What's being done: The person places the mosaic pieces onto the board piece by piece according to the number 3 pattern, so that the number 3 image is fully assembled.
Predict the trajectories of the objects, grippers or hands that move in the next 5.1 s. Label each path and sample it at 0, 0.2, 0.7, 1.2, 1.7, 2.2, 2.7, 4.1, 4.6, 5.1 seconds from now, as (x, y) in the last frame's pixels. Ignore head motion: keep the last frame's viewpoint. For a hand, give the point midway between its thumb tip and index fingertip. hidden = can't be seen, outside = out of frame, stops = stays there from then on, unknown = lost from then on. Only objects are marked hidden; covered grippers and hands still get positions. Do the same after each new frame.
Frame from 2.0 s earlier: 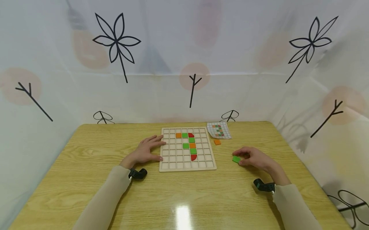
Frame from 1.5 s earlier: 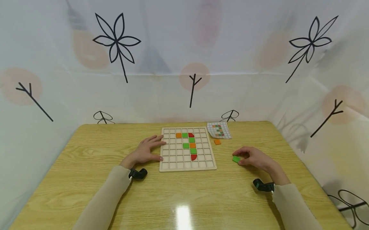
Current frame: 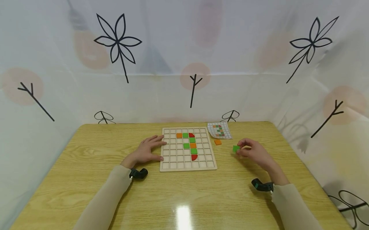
green square mosaic tile: (236, 149) (232, 148) (221, 148) (206, 150) (193, 155) (188, 156) stops
right hand: (243, 150) (239, 148) (227, 149) (212, 152) (200, 156) (193, 158) (193, 159) (194, 158) (203, 150) (220, 143)

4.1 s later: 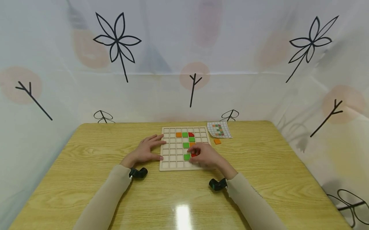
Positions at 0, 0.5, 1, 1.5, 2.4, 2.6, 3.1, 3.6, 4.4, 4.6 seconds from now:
orange square mosaic tile: (217, 141) (217, 141) (217, 141) (217, 141) (215, 145) (215, 145) (218, 148) (220, 148) (215, 146) (211, 146)
right hand: (193, 158) (202, 149) (220, 143) (224, 145) (222, 146) (221, 146) (222, 150) (224, 149) (218, 147) (214, 148)

